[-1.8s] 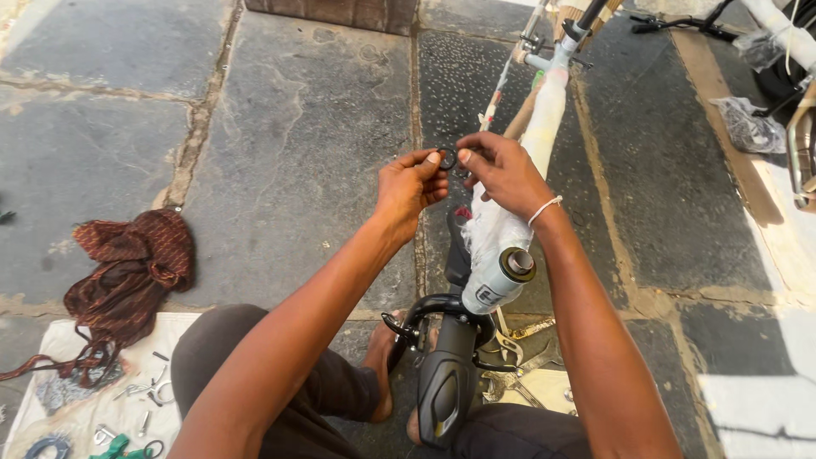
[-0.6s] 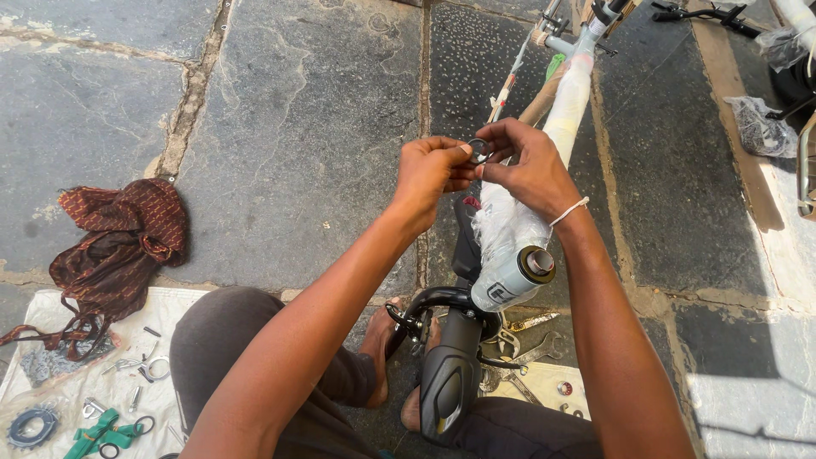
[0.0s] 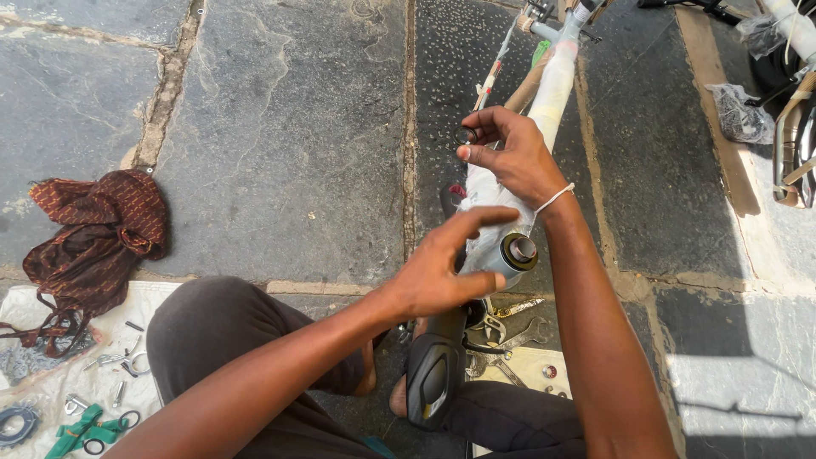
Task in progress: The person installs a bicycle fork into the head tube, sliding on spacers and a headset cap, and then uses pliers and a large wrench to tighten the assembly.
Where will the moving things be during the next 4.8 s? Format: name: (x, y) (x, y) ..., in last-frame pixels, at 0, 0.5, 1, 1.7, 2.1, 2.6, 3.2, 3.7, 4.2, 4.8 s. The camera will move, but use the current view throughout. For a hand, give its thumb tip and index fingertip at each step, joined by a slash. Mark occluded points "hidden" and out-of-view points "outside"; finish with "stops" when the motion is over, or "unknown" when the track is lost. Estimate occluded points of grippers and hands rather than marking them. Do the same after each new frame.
thin black spacer ring: (469, 139) (529, 259) (521, 266) (519, 265) (506, 258) hidden hidden hidden hidden hidden
black headset cap nut: hidden hidden hidden hidden hidden hidden (607, 366) (522, 245) (532, 245) (530, 245)
left hand: (496, 260)/(502, 211) (490, 291)/(494, 227) (496, 301)/(502, 242) (495, 304)/(501, 241) (502, 281)/(500, 239) (463, 248)/(460, 220) (463, 264)/(446, 212) (509, 281)/(484, 191) (524, 286)/(498, 193) (523, 287)/(496, 191)
right hand: (461, 151)/(468, 122) (539, 290)/(527, 249) (529, 296)/(517, 254) (525, 295)/(516, 246) (635, 276)/(637, 247) (550, 430)/(559, 426) (586, 370)/(588, 352) (521, 261)/(503, 232) (534, 264)/(520, 233) (518, 250)/(516, 179)

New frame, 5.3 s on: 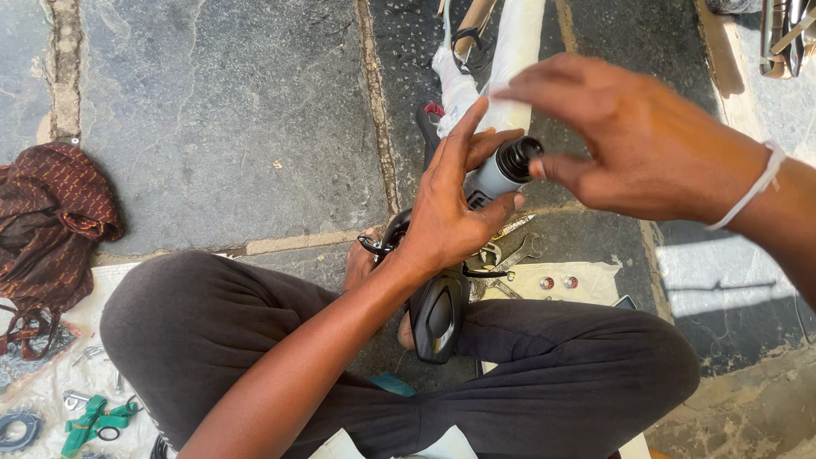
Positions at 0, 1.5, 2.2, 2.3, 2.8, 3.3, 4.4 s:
black headset cap nut: (528, 152) (460, 145) (508, 149) (508, 149) (508, 149) (511, 149) (491, 145)
large yellowish open-ended wrench: hidden (579, 252) (585, 135) (565, 130) (674, 260) (627, 215) (600, 170)
left hand: (518, 203)/(479, 98) (453, 163)/(436, 132) (506, 182)/(486, 126) (509, 185)/(488, 128) (509, 190)/(491, 132) (507, 186)/(494, 126) (507, 183)/(484, 127)
right hand: (535, 146)/(509, 89) (565, 237)/(567, 236) (618, 107)/(602, 121) (592, 103)/(580, 117) (686, 281)/(634, 262) (640, 212)/(608, 217) (631, 154)/(603, 171)

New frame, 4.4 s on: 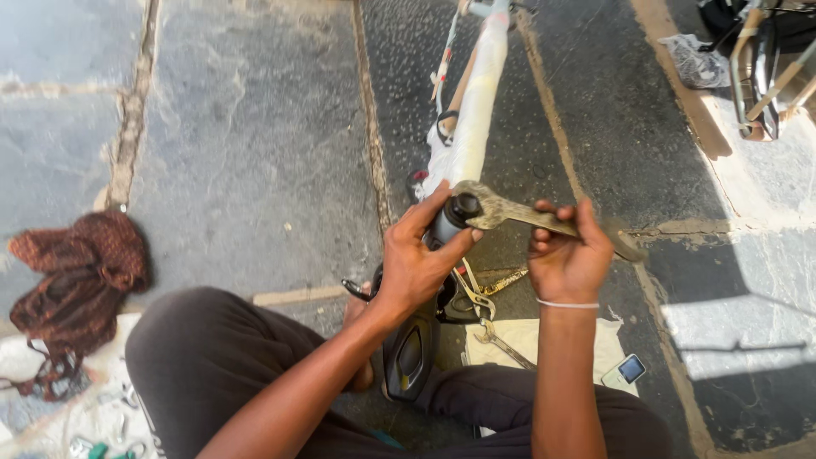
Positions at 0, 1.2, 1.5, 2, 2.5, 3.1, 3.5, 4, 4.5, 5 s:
large yellowish open-ended wrench: (546, 221) (546, 224) (518, 302) (544, 244) (549, 218) (551, 220) (586, 276) (536, 313) (550, 261) (563, 219)
right hand: (597, 210)/(572, 225) (600, 216)/(569, 229) (591, 311)/(544, 297) (594, 229)/(559, 243) (611, 208)/(579, 226) (616, 213)/(584, 230) (655, 316)/(597, 303) (628, 334)/(566, 315) (613, 257)/(574, 265) (630, 209)/(597, 226)

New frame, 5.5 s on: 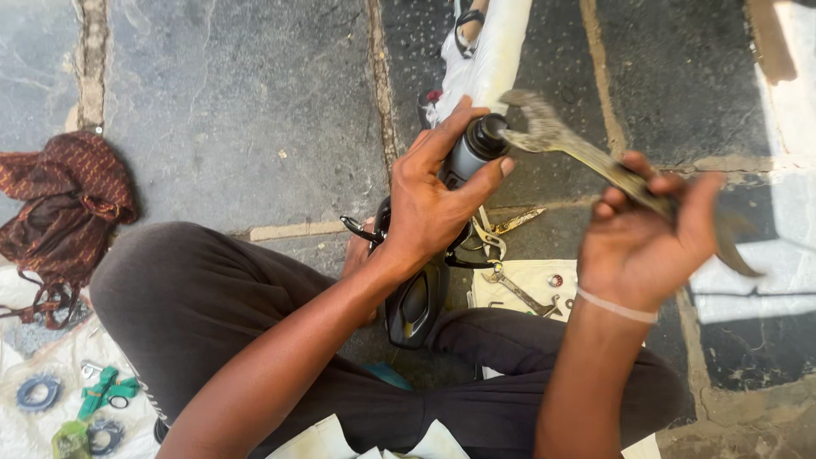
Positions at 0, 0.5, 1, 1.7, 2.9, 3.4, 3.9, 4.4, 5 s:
black headset cap nut: (493, 129) (503, 133) (494, 133) (478, 123) (485, 121) (485, 121) (485, 121) (485, 121) (500, 130)
large yellowish open-ended wrench: (618, 175) (603, 243) (584, 126) (571, 123) (498, 308) (446, 276) (443, 258) (558, 114) (562, 123)
left hand: (501, 168)/(479, 105) (500, 177)/(490, 117) (484, 214)/(454, 127) (456, 220)/(428, 170) (434, 269)/(408, 170) (410, 206)/(419, 235) (429, 233)/(425, 215) (455, 220)/(430, 186) (470, 234)/(440, 185)
right hand: (714, 195)/(656, 207) (696, 290)/(627, 270) (662, 94)/(633, 119) (634, 92)/(605, 116) (565, 304)/(541, 309) (457, 332)/(451, 300) (460, 284)/(470, 269) (566, 122)/(585, 114) (558, 148)/(580, 122)

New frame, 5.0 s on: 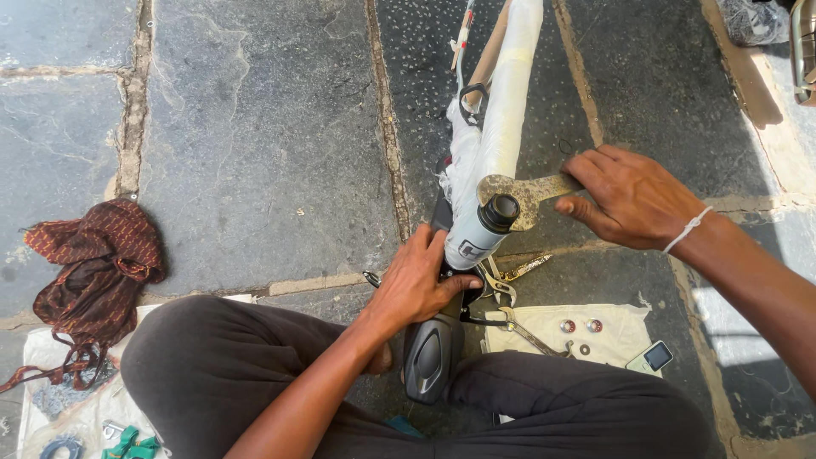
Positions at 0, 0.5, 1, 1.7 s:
large yellowish open-ended wrench: (561, 184) (581, 195) (601, 186) (497, 296)
right hand: (559, 207)/(577, 181) (569, 204)/(613, 202) (609, 163)/(616, 215) (548, 174)/(552, 180)

